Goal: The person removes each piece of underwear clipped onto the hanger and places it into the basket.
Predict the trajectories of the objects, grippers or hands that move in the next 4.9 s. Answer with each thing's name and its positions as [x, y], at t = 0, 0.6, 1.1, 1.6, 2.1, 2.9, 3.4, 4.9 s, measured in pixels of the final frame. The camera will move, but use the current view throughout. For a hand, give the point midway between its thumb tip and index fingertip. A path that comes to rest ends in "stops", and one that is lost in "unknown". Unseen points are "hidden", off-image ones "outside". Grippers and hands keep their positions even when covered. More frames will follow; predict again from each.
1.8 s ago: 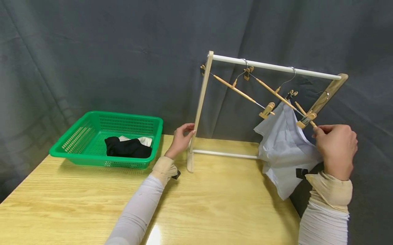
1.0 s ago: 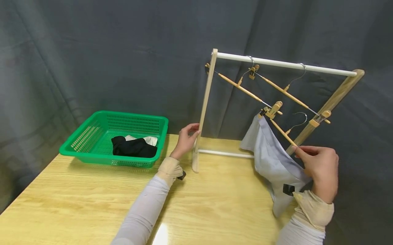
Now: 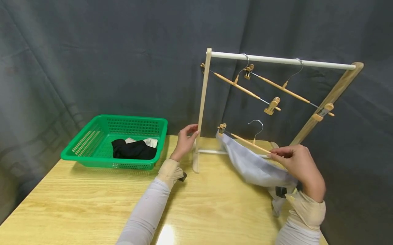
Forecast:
wooden clip hanger: [254, 145] [233, 149] [217, 149] [208, 145] [204, 141] [201, 137] [203, 135] [204, 135]
light blue underwear: [255, 167] [240, 169] [225, 170] [212, 166] [205, 165] [197, 161] [195, 160] [197, 172]
left hand: [201, 129] [196, 126] [188, 137] [176, 135] [168, 132] [164, 125] [167, 124] [169, 124]
right hand: [274, 156] [254, 158] [238, 156] [232, 151] [230, 148] [224, 144] [209, 137] [211, 136]

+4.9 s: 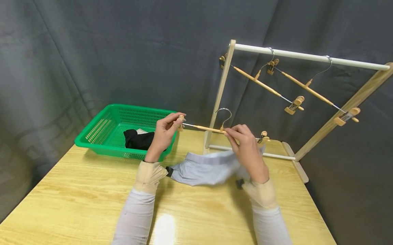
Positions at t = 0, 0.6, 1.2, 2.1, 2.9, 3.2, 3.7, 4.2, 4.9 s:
wooden clip hanger: [221, 131] [219, 134] [217, 136] [210, 133] [209, 132] [208, 132] [209, 132] [208, 132] [212, 136]
left hand: [185, 118] [195, 121] [207, 135] [200, 133] [196, 131] [196, 131] [197, 132] [197, 132] [200, 136]
right hand: [227, 133] [225, 136] [223, 138] [255, 129] [252, 136] [252, 137] [254, 136] [251, 134] [226, 138]

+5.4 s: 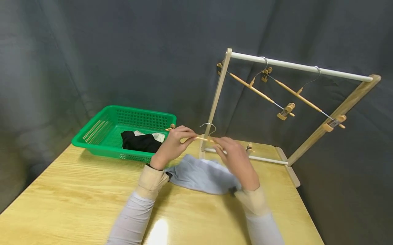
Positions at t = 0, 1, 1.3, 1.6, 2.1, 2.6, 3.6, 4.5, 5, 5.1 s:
wooden clip hanger: [208, 140] [228, 137] [228, 138] [229, 138] [229, 139] [231, 138] [229, 142] [237, 151] [250, 155] [252, 156]
light blue underwear: [204, 176] [212, 177] [212, 177] [216, 180] [214, 184] [212, 187] [206, 188] [193, 171] [185, 156] [183, 154]
left hand: [199, 139] [217, 170] [215, 177] [211, 177] [209, 175] [211, 180] [210, 176] [199, 162] [188, 146] [187, 144]
right hand: [216, 144] [234, 140] [234, 141] [235, 141] [235, 142] [237, 141] [234, 144] [243, 155] [256, 159] [259, 160]

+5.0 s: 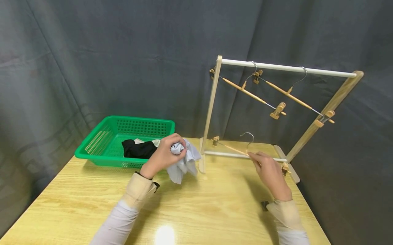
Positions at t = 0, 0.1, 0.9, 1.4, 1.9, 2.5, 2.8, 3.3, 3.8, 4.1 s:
wooden clip hanger: [247, 154] [249, 155] [282, 155] [302, 153] [315, 142] [333, 123] [337, 111] [339, 97] [334, 93] [331, 95]
light blue underwear: [184, 160] [182, 158] [162, 137] [143, 131] [132, 131] [127, 131] [126, 131] [120, 130] [127, 141] [127, 141]
left hand: [187, 150] [185, 148] [162, 125] [143, 119] [128, 118] [122, 121] [119, 121] [114, 122] [123, 135] [123, 139]
right hand: [253, 158] [255, 159] [290, 160] [312, 157] [324, 145] [342, 126] [349, 114] [351, 97] [347, 95] [344, 97]

